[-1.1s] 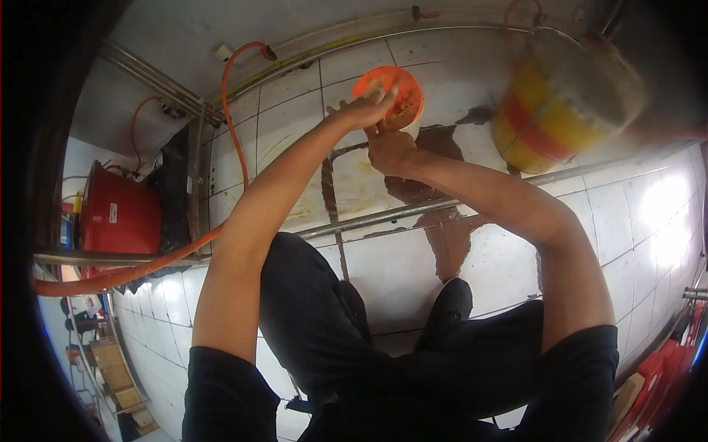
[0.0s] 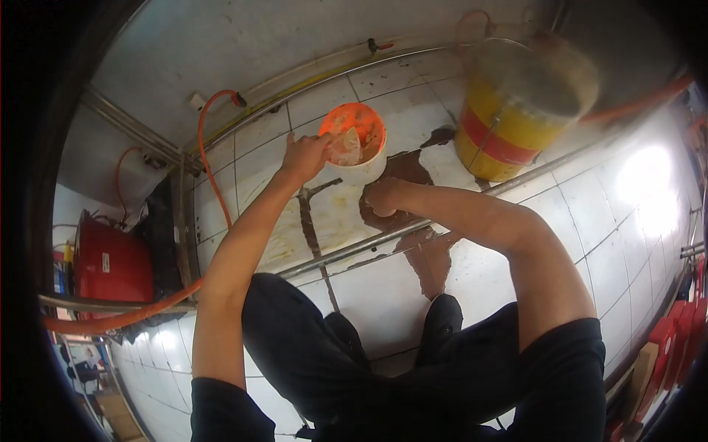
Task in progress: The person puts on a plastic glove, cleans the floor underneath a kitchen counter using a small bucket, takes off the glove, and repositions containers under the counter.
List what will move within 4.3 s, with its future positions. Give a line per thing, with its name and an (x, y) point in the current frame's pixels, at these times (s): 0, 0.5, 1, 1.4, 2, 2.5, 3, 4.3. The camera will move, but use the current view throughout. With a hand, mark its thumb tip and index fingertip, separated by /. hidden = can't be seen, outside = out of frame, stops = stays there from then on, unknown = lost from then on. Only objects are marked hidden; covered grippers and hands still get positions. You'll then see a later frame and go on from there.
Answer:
crumpled clear plastic glove: (345, 146) (417, 127) hidden hidden hidden hidden hidden hidden
left hand: (325, 151)/(326, 143) (309, 164)/(297, 168) (663, 237)/(638, 227) unknown
right hand: (382, 209)/(379, 206) (445, 143)/(441, 142) outside unknown

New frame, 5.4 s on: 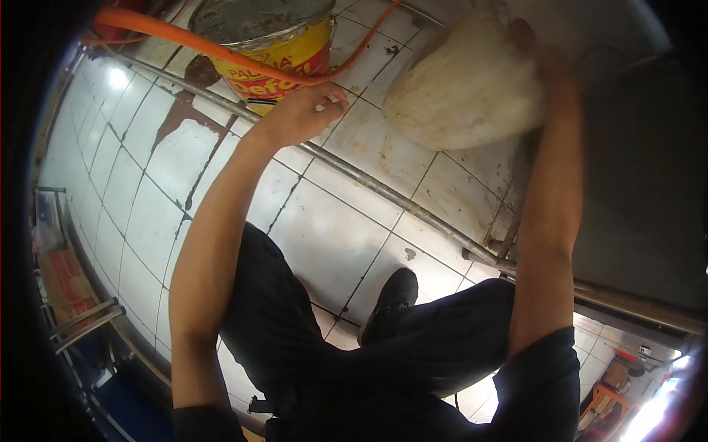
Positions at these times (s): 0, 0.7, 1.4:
dirty white jerrycan with red cap: (467, 86) (425, 63) (410, 57)
left hand: (346, 106)/(343, 101) (302, 107)/(280, 100) (296, 103)/(272, 88)
right hand: (521, 40)/(528, 49) outside outside

